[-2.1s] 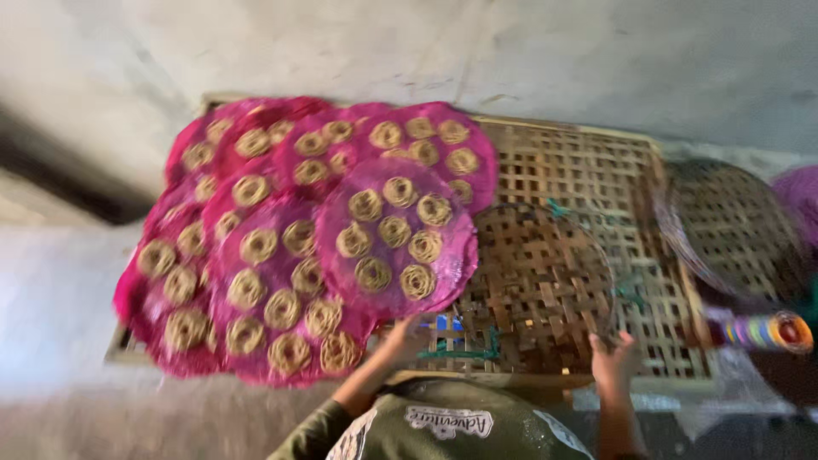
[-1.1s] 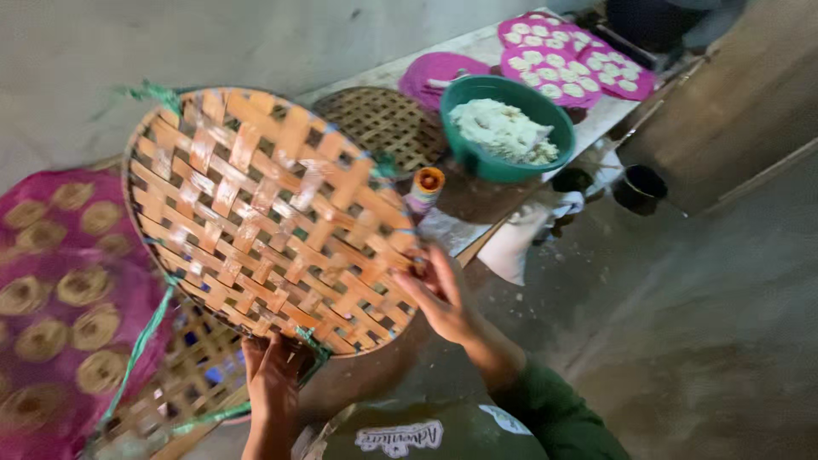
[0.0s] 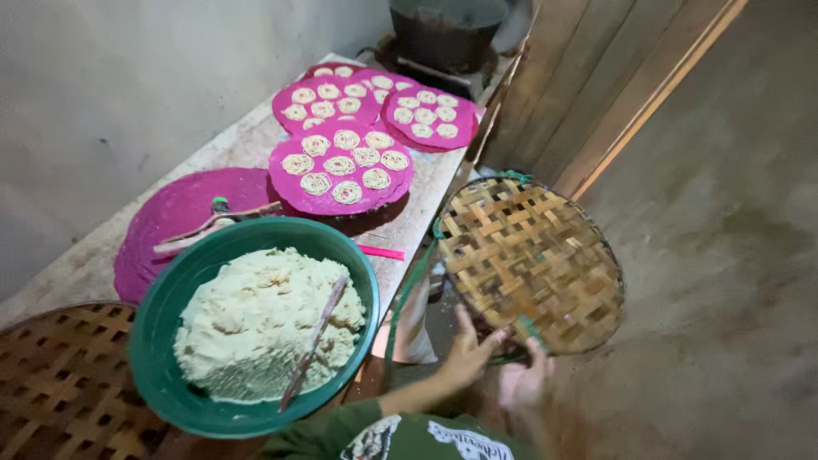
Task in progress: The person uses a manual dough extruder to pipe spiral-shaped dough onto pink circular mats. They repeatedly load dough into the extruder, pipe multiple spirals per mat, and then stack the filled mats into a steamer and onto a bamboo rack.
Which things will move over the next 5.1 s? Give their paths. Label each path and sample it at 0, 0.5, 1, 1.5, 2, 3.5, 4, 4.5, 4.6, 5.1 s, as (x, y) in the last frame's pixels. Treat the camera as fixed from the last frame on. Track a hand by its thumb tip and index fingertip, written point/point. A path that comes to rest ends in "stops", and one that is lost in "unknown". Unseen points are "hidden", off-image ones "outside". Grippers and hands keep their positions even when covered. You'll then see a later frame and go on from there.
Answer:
round bamboo tray with green string: (530, 264) (517, 188) (441, 215) (381, 213) (404, 246) (354, 200) hidden hidden hidden hidden
pink mat with dough spirals: (340, 167) (340, 154) (316, 160) (342, 156) (391, 155) (308, 164) stops
stack of colorful plastic cups: outside outside outside outside outside outside outside outside (54, 448) (345, 159)
left hand: (502, 336)/(476, 297) (406, 206)/(397, 185) (343, 175)/(339, 174) (374, 178)/(370, 176) (423, 202)/(413, 186) (318, 365)/(317, 359) outside outside (112, 406)/outside (361, 192)/(304, 186)
right hand: (531, 343)/(525, 334) (577, 221)/(572, 217) (509, 216)/(499, 216) (421, 217)/(409, 209) (426, 222)/(414, 203) (363, 194)/(361, 198) unknown

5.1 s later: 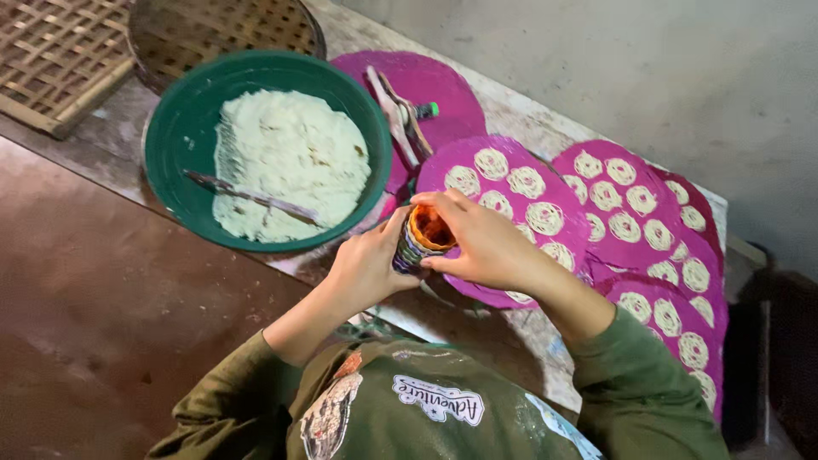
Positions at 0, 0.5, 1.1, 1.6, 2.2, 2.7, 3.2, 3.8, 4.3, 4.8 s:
stack of colorful plastic cups: (421, 238) (386, 283) (360, 271) stops
orange plastic cup: hidden (483, 240) (480, 196) (469, 145) (580, 220) stops
dark blue plastic cup: hidden (458, 244) (453, 265) (453, 265) (453, 265) (453, 265) (453, 265) hidden hidden hidden
light green plastic cup: hidden hidden (466, 197) (455, 151) (461, 152) (461, 152) (461, 152) hidden hidden hidden
round woven bamboo tray: (220, 28) (220, 28) (220, 28) (220, 28) (220, 28) (223, 23) outside (543, 160) (489, 211) (479, 224)
left hand: (421, 281)/(408, 202) (401, 305)/(383, 254) (375, 296)/(346, 246) (330, 337)/(312, 286) (237, 240)/(242, 210) (155, 44)/(147, 43) (126, 0)/outside (410, 142)/(404, 123) (408, 186)/(397, 177) (439, 190)/(432, 160)
right hand: (423, 270)/(415, 197) (459, 269)/(472, 226) (458, 223)/(475, 185) (462, 168)/(475, 131) (559, 231)/(586, 221) (582, 224)/(613, 222) (602, 255)/(623, 249) (658, 245)/(680, 222) (561, 256)/(583, 242) (580, 302)/(606, 289)

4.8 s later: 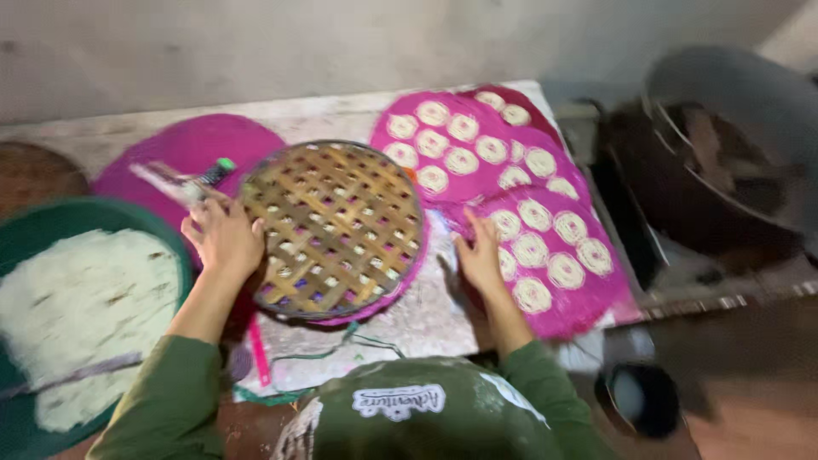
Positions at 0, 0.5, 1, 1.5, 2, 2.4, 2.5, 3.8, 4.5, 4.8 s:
stack of colorful plastic cups: (238, 363) (238, 363) (238, 363) (238, 363) (238, 363) (238, 363) (238, 363) (216, 350) (219, 358) (223, 358)
round woven bamboo tray: (332, 227) (240, 267) stops
pink mat with dough spirals: (550, 256) (533, 265) (538, 267) (562, 234) (352, 190) (332, 203) (324, 208) stops
light green plastic cup: hidden hidden hidden hidden hidden hidden hidden (281, 215) (282, 155) (272, 149)
olive green plastic cup: hidden hidden hidden hidden hidden hidden hidden (304, 208) (301, 149) (287, 143)
left hand: (269, 224)/(245, 201) (476, 270)/(457, 251) (466, 262)/(452, 247) (460, 204)/(468, 181) (253, 210)/(249, 180) (205, 262)/(185, 228) (187, 279)/(165, 246) (237, 342)/(205, 307) (234, 344)/(209, 310) (252, 330)/(229, 294)
right hand: (457, 237)/(470, 212) (613, 275)/(623, 276) (605, 285)/(622, 283) (640, 202)/(643, 196) (430, 159)/(433, 155) (396, 197)/(405, 184) (350, 235)/(351, 220) (288, 242)/(289, 194) (281, 171)/(293, 133) (277, 163)/(282, 128)

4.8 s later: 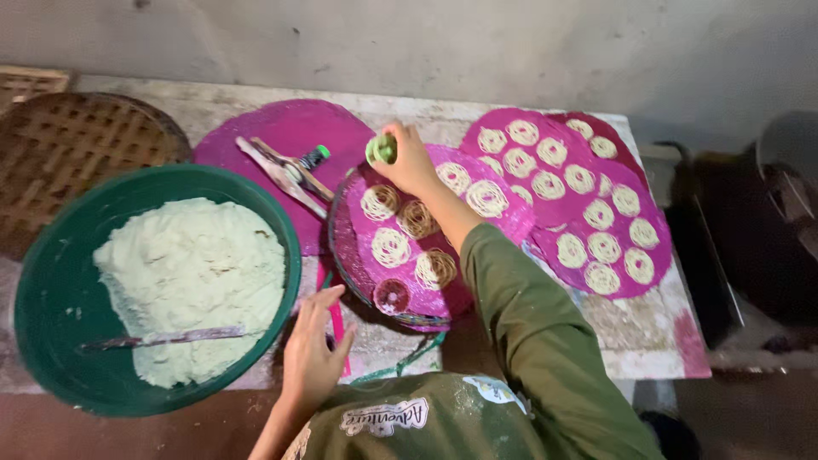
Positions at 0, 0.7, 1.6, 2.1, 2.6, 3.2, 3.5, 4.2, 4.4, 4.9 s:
olive green plastic cup: (387, 147) (511, 208) (524, 213) (504, 214) hidden hidden hidden hidden hidden hidden
round woven bamboo tray: (77, 153) (77, 153) (40, 143) outside (417, 175) (404, 217) (426, 233) stops
pink mat with dough spirals: (530, 156) (530, 156) (530, 156) (530, 156) (530, 156) (530, 156) (530, 156) (512, 175) stops
left hand: (350, 327)/(335, 289) (341, 337)/(326, 301) (17, 219)/(6, 225) outside (302, 210)/(295, 187) (305, 246)/(290, 235) (308, 242)/(279, 209) (461, 144)/(452, 140) (444, 160)/(434, 168) (445, 161)/(435, 168)
right hand: (375, 165)/(387, 133) (500, 225)/(501, 185) (505, 203)/(520, 184) (513, 214)/(530, 186) (548, 201)/(554, 162) (488, 223)/(498, 200) (507, 236)/(526, 208) (584, 169)/(586, 170) (575, 167)/(576, 173) (566, 172)/(570, 170)

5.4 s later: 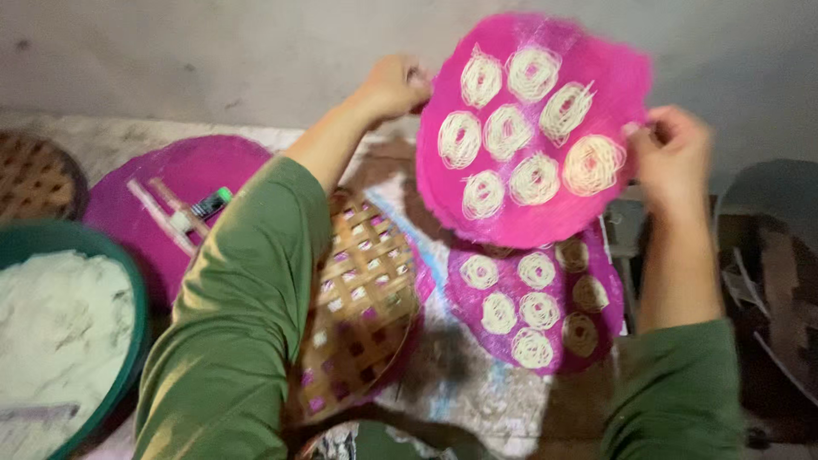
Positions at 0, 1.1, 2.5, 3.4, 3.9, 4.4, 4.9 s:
stack of colorful plastic cups: (182, 413) (182, 413) (202, 419) (207, 414) (191, 418) (172, 416) (172, 416)
pink mat with dough spirals: (527, 130) (313, 276) stops
pink plastic cup: hidden hidden (282, 383) (234, 207) stops
dark purple plastic cup: hidden hidden (200, 425) (265, 218) (411, 223) (390, 215) (390, 215)
round woven bamboo tray: (36, 179) (36, 179) (36, 179) (36, 179) (36, 179) (36, 179) outside
left hand: (429, 96)/(426, 94) (166, 275)/(157, 261) (211, 446)/(187, 404) (190, 459)/(185, 428) (197, 453)/(197, 417) outside outside
right hand: (623, 129)/(628, 127) (382, 258)/(384, 230) (293, 412)/(281, 345) (304, 231)/(319, 177) (417, 228)/(459, 196) (440, 194)/(486, 170) (453, 211)/(479, 193)

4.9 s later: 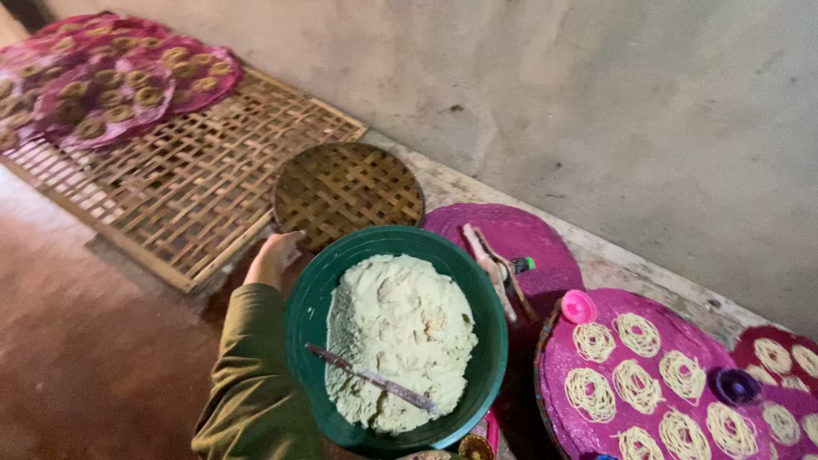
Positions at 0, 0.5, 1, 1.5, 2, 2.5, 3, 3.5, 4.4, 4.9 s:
round woven bamboo tray: (348, 192) (333, 168) (375, 97) (632, 361) (595, 364) (597, 388) (616, 416) stops
pink mat with dough spirals: (790, 428) (790, 428) (790, 428) (790, 428) (790, 428) (790, 428) outside outside outside (704, 331)
left hand: (306, 227)/(299, 234) (285, 174)/(265, 154) (312, 139)/(281, 104) (528, 347)/(518, 306) (498, 350)/(485, 320) (533, 375)/(513, 335) outside (714, 415)/(682, 401) (794, 410)/(765, 398) (662, 276)/(646, 288)
right hand: (752, 394)/(789, 391) (778, 450)/outside outside outside/(795, 428) (715, 451)/(733, 422) outside outside outside outside outside

